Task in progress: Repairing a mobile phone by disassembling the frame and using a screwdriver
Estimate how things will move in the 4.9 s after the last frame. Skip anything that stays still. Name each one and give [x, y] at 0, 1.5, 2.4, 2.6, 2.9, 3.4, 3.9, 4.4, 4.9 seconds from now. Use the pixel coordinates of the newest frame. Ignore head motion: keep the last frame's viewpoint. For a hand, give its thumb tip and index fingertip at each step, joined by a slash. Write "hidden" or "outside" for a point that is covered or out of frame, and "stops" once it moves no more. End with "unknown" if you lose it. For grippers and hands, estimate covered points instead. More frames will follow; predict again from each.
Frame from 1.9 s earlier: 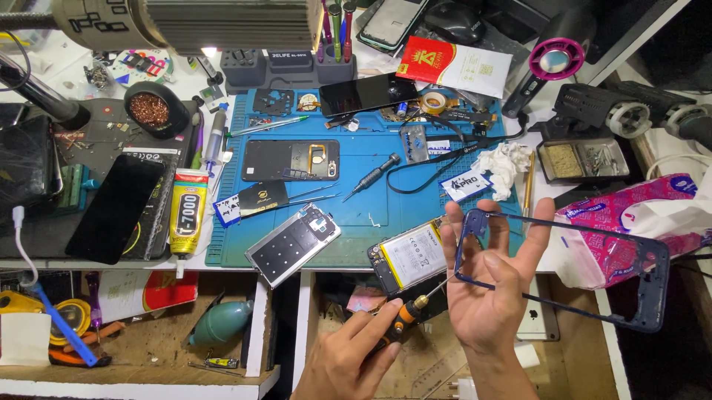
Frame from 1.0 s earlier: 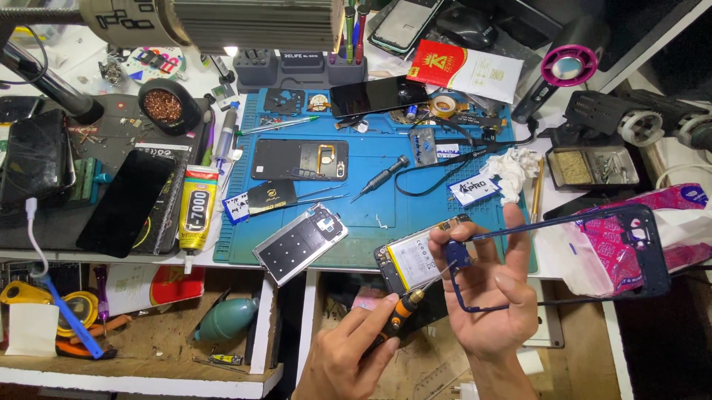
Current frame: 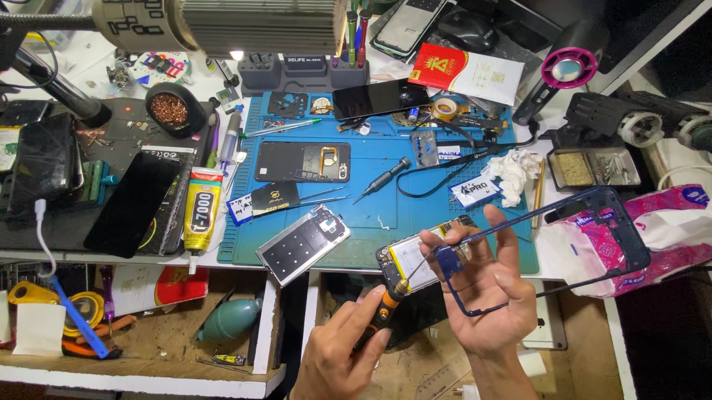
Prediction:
dark blue phone frame: [542, 253] [537, 246] [540, 247] [541, 247] [537, 247] [537, 246] [515, 240] [443, 255] [430, 266]
black and orange electric screwdriver tool: [384, 310] [397, 317] [398, 316] [397, 316] [396, 314] [394, 315] [391, 315] [328, 334] [334, 333]
left hand: [384, 332]/[379, 289] [392, 338]/[393, 298] [391, 338]/[392, 299] [392, 338]/[393, 299] [390, 338]/[392, 297] [387, 337]/[389, 298] [386, 337]/[386, 296] [313, 339]/[332, 318] [318, 331]/[341, 316]
right hand: [497, 275]/[489, 214] [496, 271]/[478, 208] [500, 268]/[477, 207] [500, 269]/[477, 207] [499, 267]/[475, 208] [501, 268]/[476, 208] [517, 255]/[452, 211] [489, 241]/[389, 243] [473, 249]/[374, 263]

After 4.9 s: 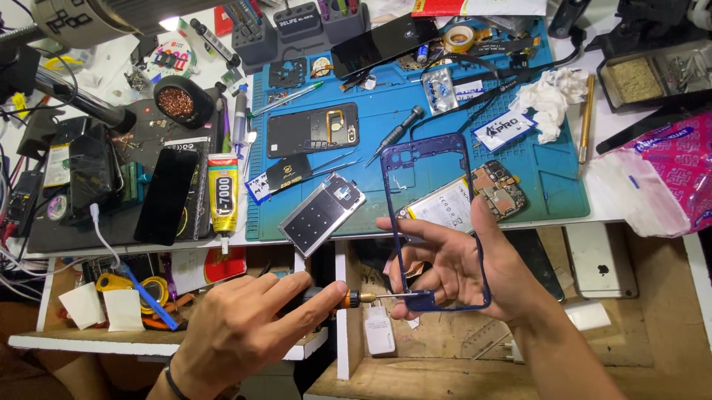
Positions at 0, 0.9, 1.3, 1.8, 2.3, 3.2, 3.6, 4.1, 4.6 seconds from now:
dark blue phone frame: [435, 223] [433, 226] [431, 227] [432, 227] [431, 224] [436, 218] [438, 216] [449, 208] [465, 203]
left hand: [322, 300]/[341, 284] [329, 304]/[348, 287] [331, 296]/[342, 281] [330, 301]/[347, 285] [327, 298]/[347, 283] [329, 295]/[347, 280] [333, 294]/[348, 279] [339, 300]/[346, 279] [339, 296]/[345, 270]
right hand: [481, 199]/[377, 226] [477, 200]/[376, 229] [475, 200]/[376, 229] [474, 201]/[376, 229] [474, 200]/[376, 221] [477, 198]/[381, 211] [480, 196]/[383, 208] [496, 200]/[400, 191] [511, 204]/[412, 179]

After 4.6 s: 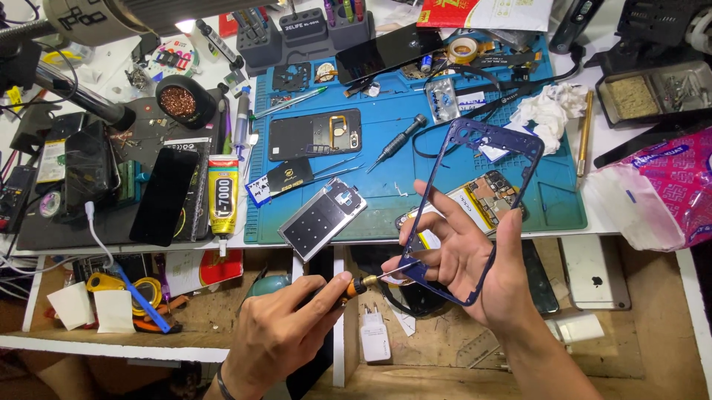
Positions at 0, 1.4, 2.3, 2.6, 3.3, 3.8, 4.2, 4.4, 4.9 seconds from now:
dark blue phone frame: [469, 210] [472, 212] [487, 211] [462, 220] [421, 254] [422, 252] [423, 248] [422, 249] [426, 244]
black and orange electric screwdriver tool: [343, 293] [348, 294] [360, 301] [343, 308] [341, 318] [341, 317] [339, 313] [330, 307] [338, 316]
left hand: [340, 300]/[347, 274] [344, 302]/[349, 273] [354, 314]/[358, 281] [342, 312]/[348, 294] [322, 312]/[347, 303] [328, 310]/[348, 302] [328, 312]/[346, 298] [325, 310]/[337, 295] [328, 314]/[343, 301]
right hand: [515, 213]/[416, 185] [518, 219]/[418, 184] [536, 228]/[439, 178] [511, 212]/[408, 197] [458, 226]/[368, 256] [461, 224]/[369, 255] [462, 223]/[368, 250] [461, 224]/[369, 249] [466, 223]/[371, 244]

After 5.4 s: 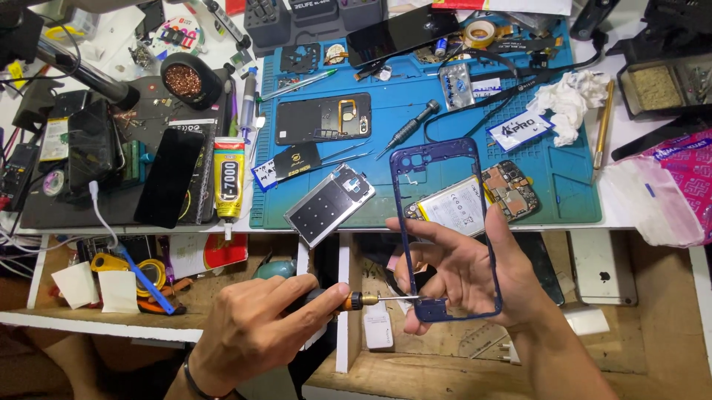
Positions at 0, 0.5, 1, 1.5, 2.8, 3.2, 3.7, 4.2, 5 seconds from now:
dark blue phone frame: [446, 230] [448, 228] [469, 220] [511, 205] [520, 212] [526, 212] [533, 234] stops
black and orange electric screwdriver tool: [338, 302] [330, 297] [341, 309] [342, 309] [363, 294] [354, 291] [384, 308] [383, 304] [382, 303]
left hand: [328, 305]/[343, 289] [323, 299]/[333, 282] [340, 314]/[347, 292] [345, 332]/[341, 283] [366, 313]/[359, 268] [357, 310]/[350, 266] [384, 329]/[388, 281] [381, 324]/[385, 276] [380, 321]/[384, 274]
right hand: [499, 209]/[390, 226] [504, 206]/[392, 221] [527, 203]/[416, 205] [465, 247]/[455, 168] [452, 238]/[472, 175] [455, 236]/[475, 172] [448, 242]/[483, 177] [451, 242]/[479, 181] [450, 242]/[474, 180]

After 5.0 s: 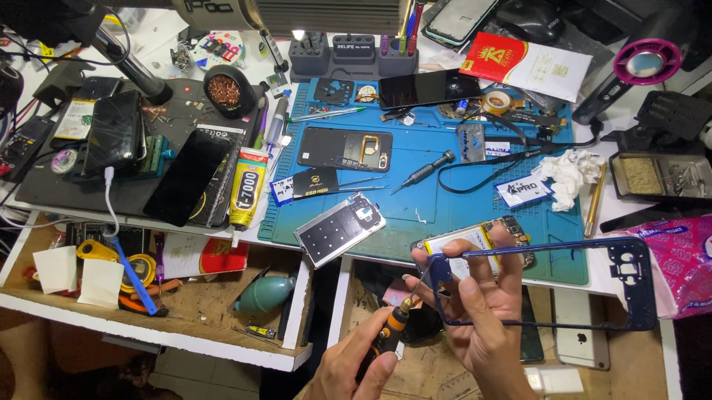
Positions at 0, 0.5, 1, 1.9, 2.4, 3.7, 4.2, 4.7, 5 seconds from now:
dark blue phone frame: [542, 286] [541, 275] [531, 268] [509, 267] [492, 273] [511, 265] [512, 273] [522, 269] [535, 270]
black and orange electric screwdriver tool: [389, 332] [382, 332] [372, 330] [323, 316] [354, 298] [343, 331] [376, 326] [375, 322] [355, 324]
left hand: [390, 349]/[392, 304] [384, 347]/[386, 304] [371, 351]/[374, 303] [355, 345]/[339, 295] [388, 311]/[366, 283] [341, 354]/[346, 309] [385, 347]/[395, 303] [379, 341]/[390, 297] [355, 343]/[357, 300]
right hand: [466, 282]/[494, 230] [477, 276]/[498, 225] [479, 277]/[493, 226] [476, 294]/[461, 236] [466, 307]/[427, 251] [508, 290]/[483, 220] [485, 299]/[494, 233] [513, 285]/[511, 230] [482, 300]/[487, 230]

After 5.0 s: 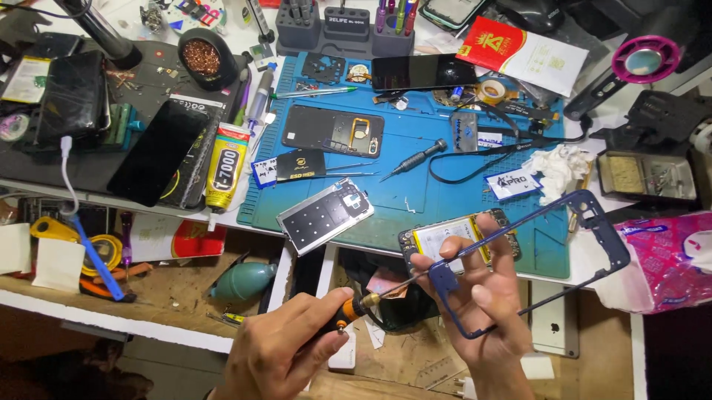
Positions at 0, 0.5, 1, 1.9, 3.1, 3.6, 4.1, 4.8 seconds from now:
dark blue phone frame: [528, 264] [512, 265] [507, 263] [510, 267] [509, 265] [501, 268] [490, 264] [465, 274]
black and orange electric screwdriver tool: [342, 316] [332, 314] [334, 311] [330, 310] [326, 311] [334, 311] [331, 310] [321, 302]
left hand: [341, 335]/[345, 290] [333, 327]/[336, 289] [334, 322]/[338, 287] [328, 323]/[331, 290] [327, 323]/[327, 286] [334, 323]/[335, 287] [331, 324]/[333, 292] [317, 310]/[328, 281]
right hand: [474, 293]/[481, 222] [443, 296]/[461, 230] [439, 300]/[456, 233] [433, 301]/[456, 241] [438, 294]/[456, 235] [431, 297]/[444, 241] [431, 300]/[430, 235] [417, 322]/[403, 253]

